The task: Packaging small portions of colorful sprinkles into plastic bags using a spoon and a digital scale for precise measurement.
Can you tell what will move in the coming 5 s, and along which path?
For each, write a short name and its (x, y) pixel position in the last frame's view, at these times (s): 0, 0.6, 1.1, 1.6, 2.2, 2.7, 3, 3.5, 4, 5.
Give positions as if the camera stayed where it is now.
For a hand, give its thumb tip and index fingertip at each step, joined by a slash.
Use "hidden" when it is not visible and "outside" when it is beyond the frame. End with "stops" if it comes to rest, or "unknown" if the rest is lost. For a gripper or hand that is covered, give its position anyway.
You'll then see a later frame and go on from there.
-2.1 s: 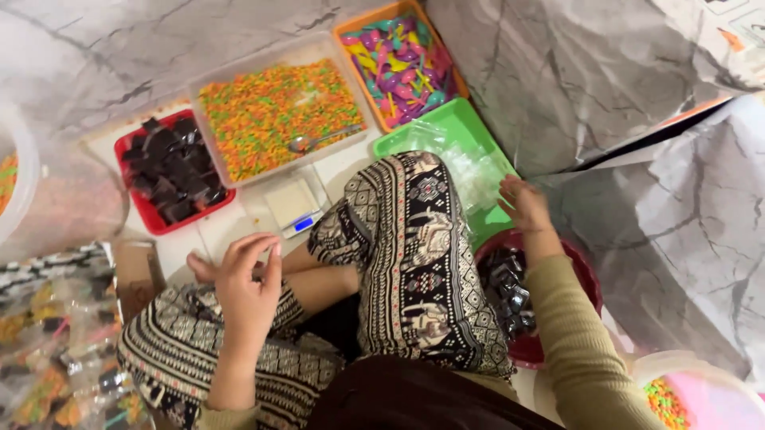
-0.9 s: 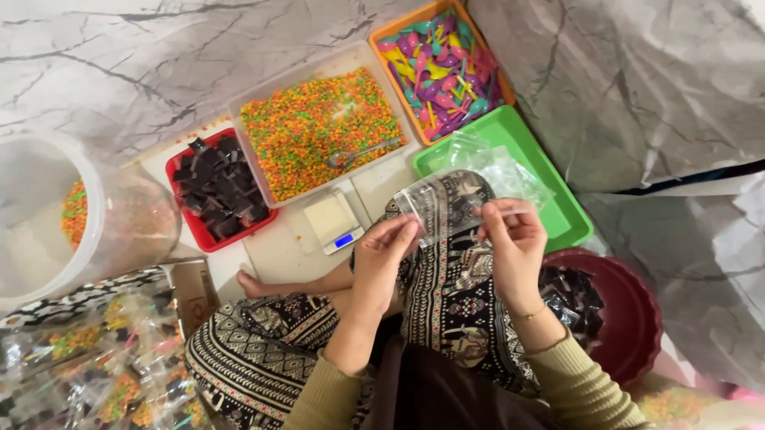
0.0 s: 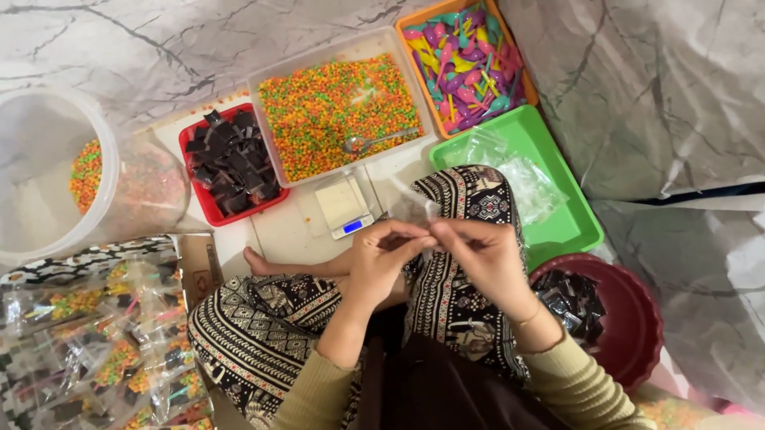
clear plastic zip bag: (416, 215) (421, 199) (436, 192) (416, 121) (396, 120) (382, 146) (372, 155) (287, 146) (247, 117) (256, 111)
small pink plastic spoon: hidden hidden hidden hidden (476, 65) (388, 126) (374, 159) hidden hidden hidden
metal spoon: (375, 140) (375, 140) (375, 140) (375, 140) (375, 140) (375, 140) (375, 140) (368, 128) (375, 138) (335, 100)
left hand: (443, 243)/(433, 232) (406, 209)/(407, 211) (461, 223)/(455, 162) (439, 143)/(421, 92) (424, 129)/(399, 91) (407, 156)/(373, 110) (396, 162)/(363, 118) (312, 152)/(274, 123) (275, 122)/(228, 95) (277, 118)/(242, 97)
right hand: (438, 231)/(432, 225) (436, 215)/(440, 215) (457, 192)/(458, 176) (480, 84)/(479, 79) (478, 72)/(481, 67) (405, 129)/(404, 123) (392, 142)/(391, 133) (395, 125)/(394, 120) (400, 140)/(404, 131) (351, 96)/(346, 98)

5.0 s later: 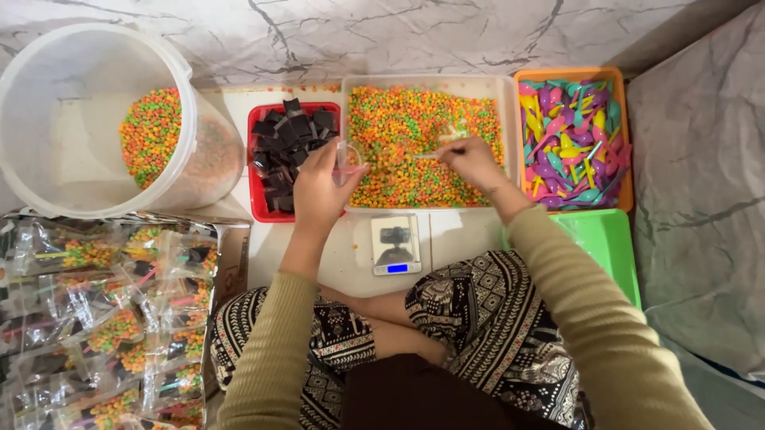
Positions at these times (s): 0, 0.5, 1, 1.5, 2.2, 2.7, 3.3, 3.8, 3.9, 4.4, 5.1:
clear plastic zip bag: (348, 158) (399, 134) (361, 130) (360, 143) (400, 139) (378, 134) (379, 149) (416, 145) (409, 142) (388, 135) (402, 149)
metal spoon: (424, 156) (429, 121) (425, 167) (432, 170) (424, 127) (434, 183) (453, 157) (436, 127) (441, 120) (420, 178) (459, 122)
left hand: (368, 172)/(338, 139) (415, 155)/(382, 119) (382, 134)/(352, 109) (383, 150)/(351, 118) (414, 159)/(388, 120) (394, 141)/(371, 117) (403, 155)/(366, 123) (433, 154)/(401, 113) (429, 154)/(397, 118) (400, 138)/(385, 120) (421, 165)/(389, 132)
right hand: (443, 159)/(436, 157) (456, 114)/(460, 121) (439, 162)/(440, 166) (458, 170)/(448, 165) (451, 124)/(451, 133) (445, 178)/(444, 184) (487, 160)/(480, 154) (461, 124)/(466, 134) (469, 123)/(469, 133) (429, 178)/(426, 178) (488, 117)/(484, 116)

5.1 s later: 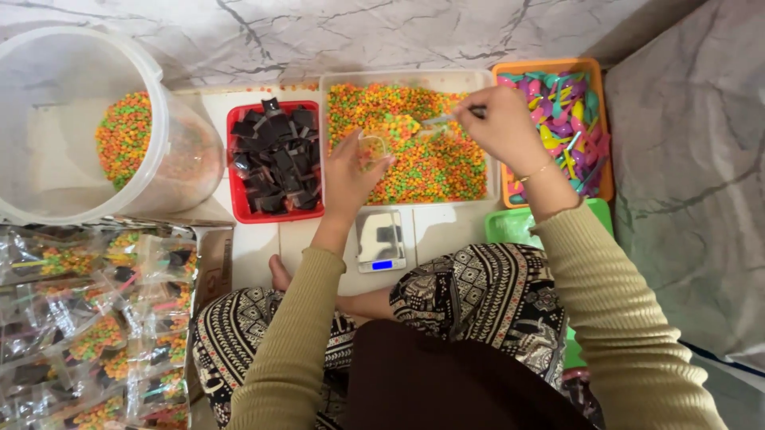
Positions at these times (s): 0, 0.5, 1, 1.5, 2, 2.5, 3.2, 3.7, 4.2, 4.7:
clear plastic zip bag: (373, 149) (376, 144) (380, 176) (396, 272) (384, 251) (383, 244) (371, 281) stops
metal spoon: (433, 121) (426, 117) (439, 191) stops
left hand: (396, 164)/(363, 132) (395, 151)/(367, 125) (408, 171)/(386, 150) (389, 278)/(323, 234) (259, 340)/(228, 329) (242, 351)/(242, 343) (232, 358)/(241, 357) (234, 355)/(247, 363) (236, 349)/(247, 360) (237, 345)/(248, 356)
right hand: (459, 115)/(457, 114) (450, 128)/(452, 136) (424, 180)/(423, 152) (422, 239)/(423, 239) (417, 225)/(420, 222) (426, 223)/(427, 218) (505, 247)/(502, 237) (480, 238)/(480, 234) stops

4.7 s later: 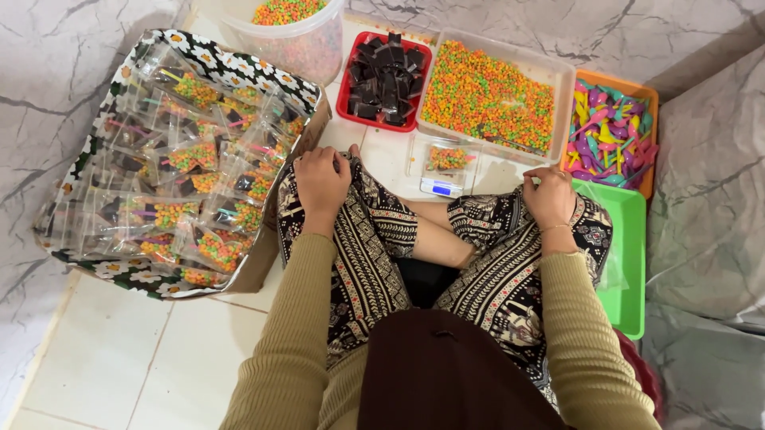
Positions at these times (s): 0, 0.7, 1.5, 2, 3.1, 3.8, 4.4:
clear plastic zip bag: (446, 158) (446, 158) (423, 133) (385, 124) (397, 122) (457, 199) (463, 225)
dark chocolate sachet: hidden hidden hidden hidden (423, 91) (459, 196) (458, 228)
left hand: (334, 153)/(335, 169) (334, 147)/(336, 164) (443, 159)/(419, 98) (407, 141)/(386, 106) (414, 141)/(392, 95) (461, 226)/(455, 181) (482, 269)/(453, 220)
right hand: (526, 180)/(527, 178) (504, 175)/(506, 170) (430, 135)/(431, 129) (413, 115)/(412, 106) (433, 91)/(439, 79) (454, 222)/(442, 222) (459, 222)/(460, 212)

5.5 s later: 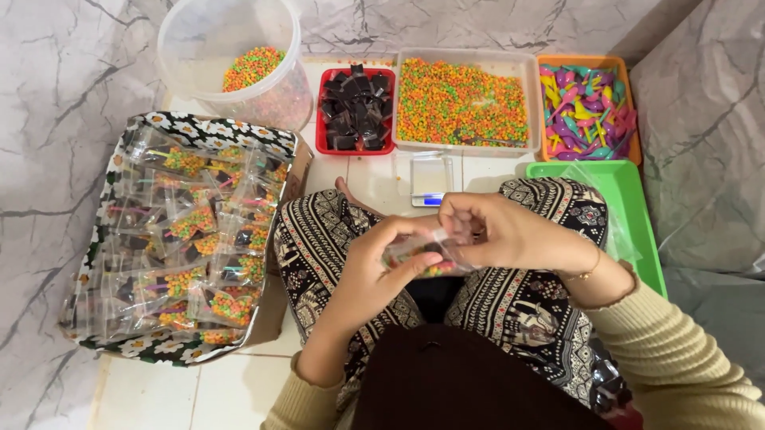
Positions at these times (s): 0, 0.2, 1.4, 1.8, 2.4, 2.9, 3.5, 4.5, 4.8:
clear plastic zip bag: (427, 254) (430, 264) (424, 250) (422, 258) (260, 281) (230, 268) (221, 272) hidden hidden
dark chocolate sachet: (430, 251) (430, 261) (428, 249) (339, 264) (243, 279) hidden hidden hidden hidden
left hand: (438, 262)/(425, 244) (426, 255)/(420, 250) (427, 241)/(434, 232) (425, 246)/(431, 241) (219, 267)/(226, 264) (204, 278)/(190, 276) (220, 275)/(160, 286) (468, 210)/(470, 192) (465, 201)/(466, 185)
right hand: (456, 253)/(454, 241) (446, 254)/(444, 233) (445, 243)/(445, 236) (440, 251)/(435, 242) (465, 246)/(456, 204) (529, 229)/(527, 213) (544, 228)/(540, 212) (600, 197)/(597, 195) (583, 190)/(584, 184)

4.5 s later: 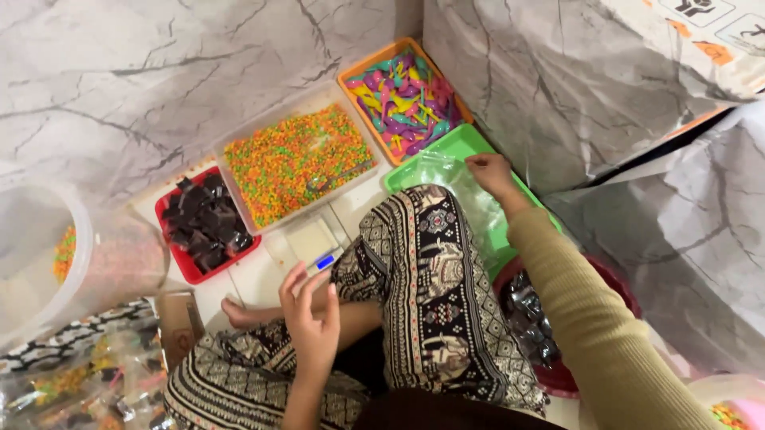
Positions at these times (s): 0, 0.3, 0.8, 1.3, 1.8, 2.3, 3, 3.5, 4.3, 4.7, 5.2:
clear plastic zip bag: hidden (452, 159) (402, 151) (343, 240) (349, 256) (361, 220) (347, 224) (363, 192) (342, 168) (334, 172) (329, 179)
small purple plastic spoon: hidden hidden hidden hidden hidden hidden hidden hidden hidden (366, 122) (330, 171)
left hand: (336, 289)/(327, 273) (337, 271)/(329, 256) (387, 221)/(380, 191) (362, 256)/(357, 250) (384, 275)/(377, 274) (355, 252)/(349, 261) (347, 237)/(334, 236) (389, 214)/(352, 155) (365, 180)/(327, 132) (358, 183)/(311, 138) (354, 195)/(320, 148)
right hand: (470, 165)/(468, 163) (457, 161)/(455, 154) (418, 189)/(422, 183) (356, 270)/(353, 241) (379, 261)/(375, 258) (367, 248)/(362, 242) (365, 232)/(365, 233) (377, 197)/(379, 192) (432, 124)/(432, 124) (392, 129)/(392, 124) (335, 180)/(337, 181)

